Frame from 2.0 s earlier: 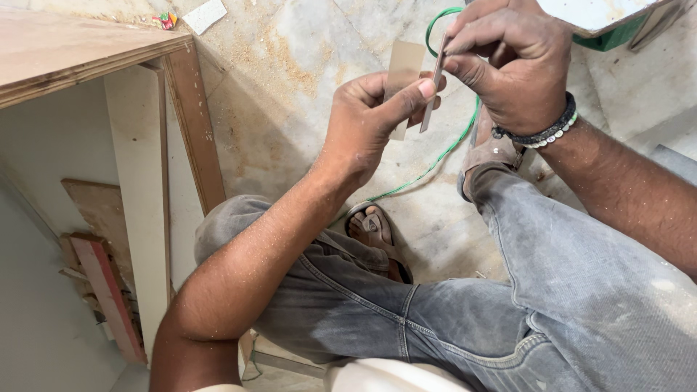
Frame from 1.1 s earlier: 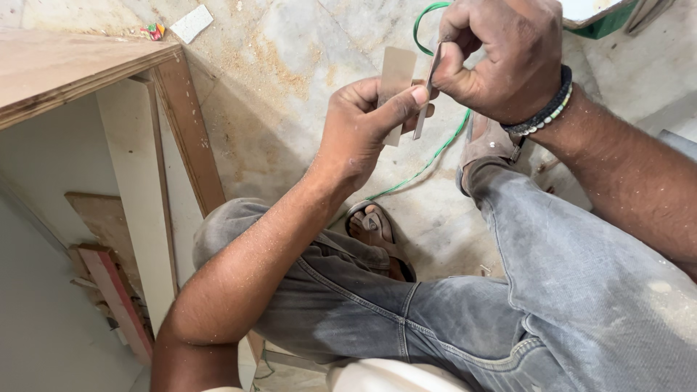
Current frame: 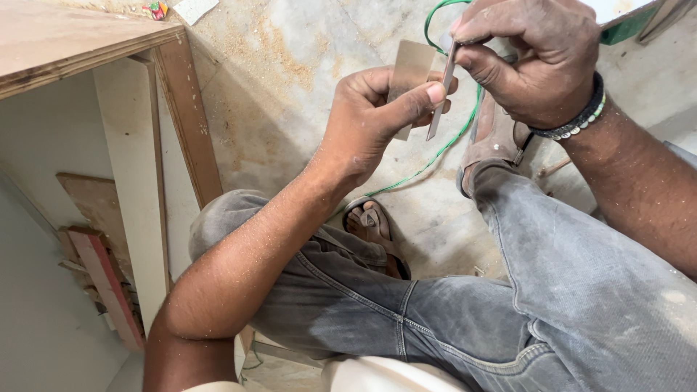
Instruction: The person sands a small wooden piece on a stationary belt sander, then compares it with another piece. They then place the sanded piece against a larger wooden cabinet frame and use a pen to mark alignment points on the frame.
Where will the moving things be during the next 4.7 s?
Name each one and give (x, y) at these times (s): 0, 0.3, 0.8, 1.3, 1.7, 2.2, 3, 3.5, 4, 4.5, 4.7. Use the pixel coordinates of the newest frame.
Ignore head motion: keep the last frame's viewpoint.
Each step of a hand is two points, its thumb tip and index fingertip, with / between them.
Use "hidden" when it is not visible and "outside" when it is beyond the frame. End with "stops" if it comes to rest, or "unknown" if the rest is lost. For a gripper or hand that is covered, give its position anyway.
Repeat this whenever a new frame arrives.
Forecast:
grey-beige laminate strip: (409, 85) (414, 89) (404, 96) (400, 94) (403, 97) (405, 95) (393, 89) (369, 65) (336, 30) (390, 67) (397, 81)
glossy gold strip: (442, 89) (448, 95) (438, 99) (434, 99) (437, 103) (439, 104) (430, 95) (412, 60) (379, 26) (427, 74) (435, 90)
white backing paper: hidden hidden hidden hidden hidden (441, 104) (432, 93) (433, 87) (459, 163) hidden hidden
left hand: (437, 93)/(444, 89) (443, 101)/(445, 98) (431, 102)/(442, 99) (426, 103)/(438, 99) (430, 103)/(441, 97) (431, 104)/(440, 108) (420, 90)/(427, 104) (401, 66)/(417, 70) (365, 27)/(382, 23) (406, 68)/(427, 80) (407, 82)/(432, 96)
right hand: (456, 59)/(468, 35) (466, 59)/(477, 44) (455, 64)/(462, 58) (455, 66)/(465, 49) (454, 64)/(465, 50) (467, 61)/(475, 42) (447, 71)/(470, 52) (446, 118)/(467, 101) (455, 135)/(441, 127) (485, 78)/(440, 49) (491, 84)/(443, 51)

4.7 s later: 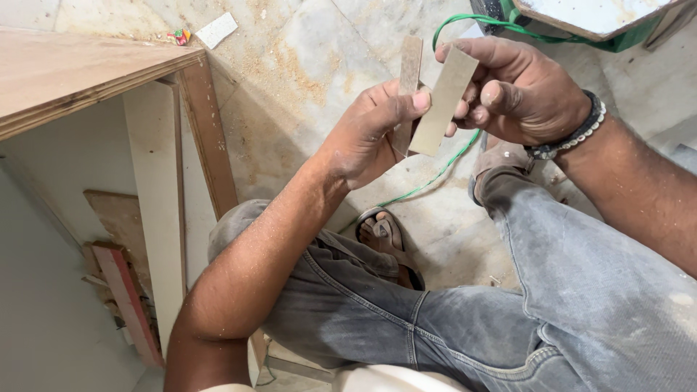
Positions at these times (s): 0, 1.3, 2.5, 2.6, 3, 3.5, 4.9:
grey-beige laminate strip: (407, 93) (407, 66) (428, 59) (423, 54) (439, 75) (437, 96) (432, 107)
glossy gold strip: (443, 100) (454, 80) (478, 88) (476, 91) (464, 83) (460, 101) (460, 89)
left hand: (417, 94)/(441, 106) (395, 69)/(434, 69) (403, 69)/(433, 71) (403, 66)/(430, 64) (419, 83)/(441, 89) (421, 85)/(433, 114) (424, 94)/(437, 94)
right hand: (497, 93)/(450, 64) (480, 65)/(467, 48) (507, 57)/(479, 54) (508, 62)/(481, 56) (496, 56)/(467, 47) (491, 69)/(461, 62) (488, 64)/(467, 47)

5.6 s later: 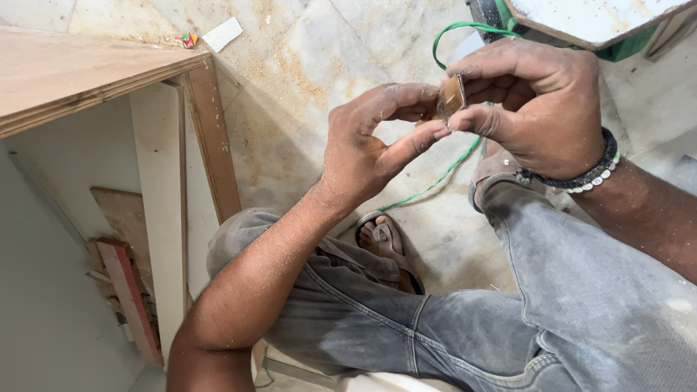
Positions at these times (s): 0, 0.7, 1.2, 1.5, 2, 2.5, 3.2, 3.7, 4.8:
grey-beige laminate strip: (445, 101) (441, 107) (431, 117) (429, 123) (424, 136) (417, 122) (432, 121) (437, 122) (445, 144)
glossy gold strip: (456, 98) (470, 94) (449, 103) (442, 106) (437, 122) (425, 114) (463, 118) (467, 121) (452, 132)
left hand: (445, 132)/(431, 90) (438, 128)/(431, 99) (416, 99)/(442, 106) (419, 105)/(439, 113) (421, 121)/(439, 119) (418, 117)/(427, 104) (451, 140)/(439, 97) (458, 143)/(444, 101) (444, 125)/(456, 131)
right hand: (459, 124)/(455, 78) (489, 104)/(482, 64) (457, 161)/(442, 158) (443, 171)/(427, 164) (438, 171)/(418, 174) (447, 175)/(430, 158) (473, 145)/(465, 91) (476, 147)/(468, 96) (474, 101)/(458, 72)

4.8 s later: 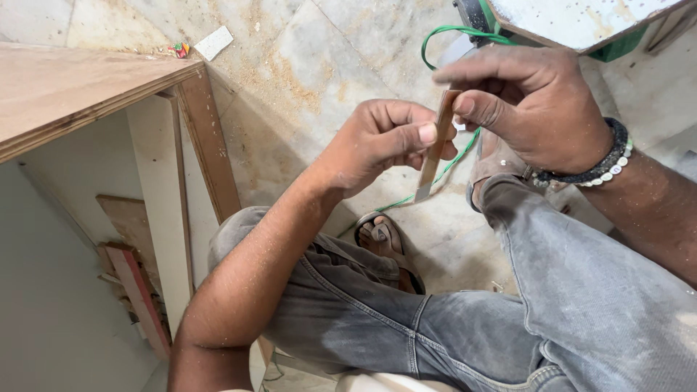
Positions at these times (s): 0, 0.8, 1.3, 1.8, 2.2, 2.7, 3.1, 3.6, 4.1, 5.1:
grey-beige laminate strip: (432, 150) (434, 123) (449, 132) (443, 148) (440, 143) (439, 118) (431, 108) (426, 122) (428, 98) (459, 115)
glossy gold strip: (439, 138) (447, 113) (461, 124) (461, 133) (458, 131) (461, 113) (452, 108) (446, 122) (435, 115) (453, 128)
left hand: (430, 131)/(445, 135) (434, 123)/(450, 130) (447, 132)/(436, 148) (433, 129)/(450, 163) (436, 124)/(445, 162) (425, 130)/(438, 115) (442, 138)/(432, 90) (441, 150)/(433, 101) (423, 107)/(454, 89) (444, 136)/(450, 145)
right hand: (459, 108)/(444, 78) (456, 100)/(461, 93) (456, 128)/(458, 125) (466, 142)/(456, 118) (468, 141)/(458, 108) (458, 141)/(464, 90) (450, 137)/(457, 86) (454, 149)/(455, 102) (440, 146)/(428, 149) (462, 137)/(457, 114)

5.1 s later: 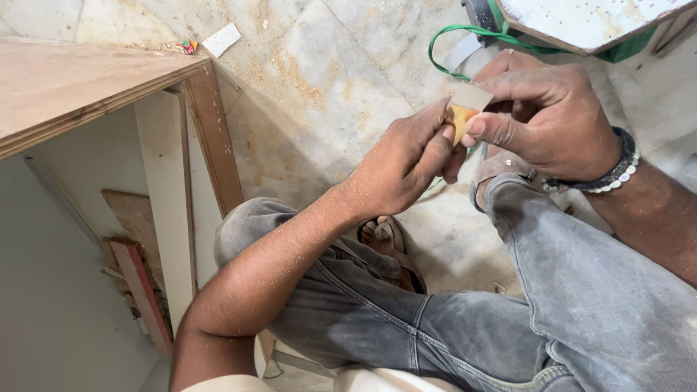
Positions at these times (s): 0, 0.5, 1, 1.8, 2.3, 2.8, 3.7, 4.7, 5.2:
grey-beige laminate strip: (466, 109) (468, 112) (479, 79) (480, 102) (482, 114) (512, 84) hidden hidden hidden
glossy gold strip: (460, 122) (462, 124) (475, 83) (474, 107) (477, 119) (504, 86) hidden hidden hidden
left hand: (451, 130)/(456, 139) (457, 142)/(452, 130) (438, 114)/(457, 85) (434, 153)/(441, 125) (435, 164)/(443, 144) (455, 102)/(460, 93) outside outside outside
right hand: (469, 131)/(464, 108) (474, 133)/(473, 115) (506, 82)/(501, 76) (509, 102)/(497, 96) (499, 110)/(495, 103) (541, 92)/(553, 74) (587, 76)/(610, 26) (523, 69)/(538, 27) (525, 64)/(538, 25)

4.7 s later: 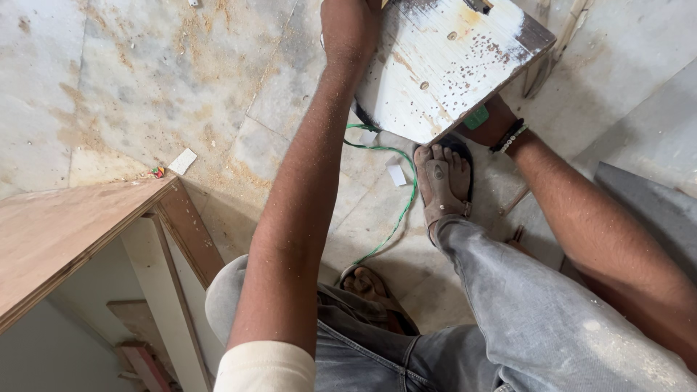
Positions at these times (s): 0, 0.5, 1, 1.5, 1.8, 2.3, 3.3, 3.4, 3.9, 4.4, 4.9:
grey-beige laminate strip: hidden hidden hidden hidden hidden hidden hidden hidden hidden (382, 57) (368, 188)
glossy gold strip: hidden hidden hidden hidden hidden hidden hidden hidden hidden (384, 55) (369, 186)
left hand: outside outside outside/(380, 2) (398, 3)/(385, 6) (400, 6)/(389, 9) (404, 11)/(393, 11) unknown
right hand: (443, 120)/(443, 86) (442, 117)/(441, 86) (443, 117)/(442, 89) (444, 118)/(442, 89) (445, 118)/(443, 92) (447, 116)/(445, 90) (447, 119)/(446, 89) (447, 119)/(445, 90) (446, 120)/(445, 89) (448, 119)/(458, 81) (394, 200)/(385, 167)

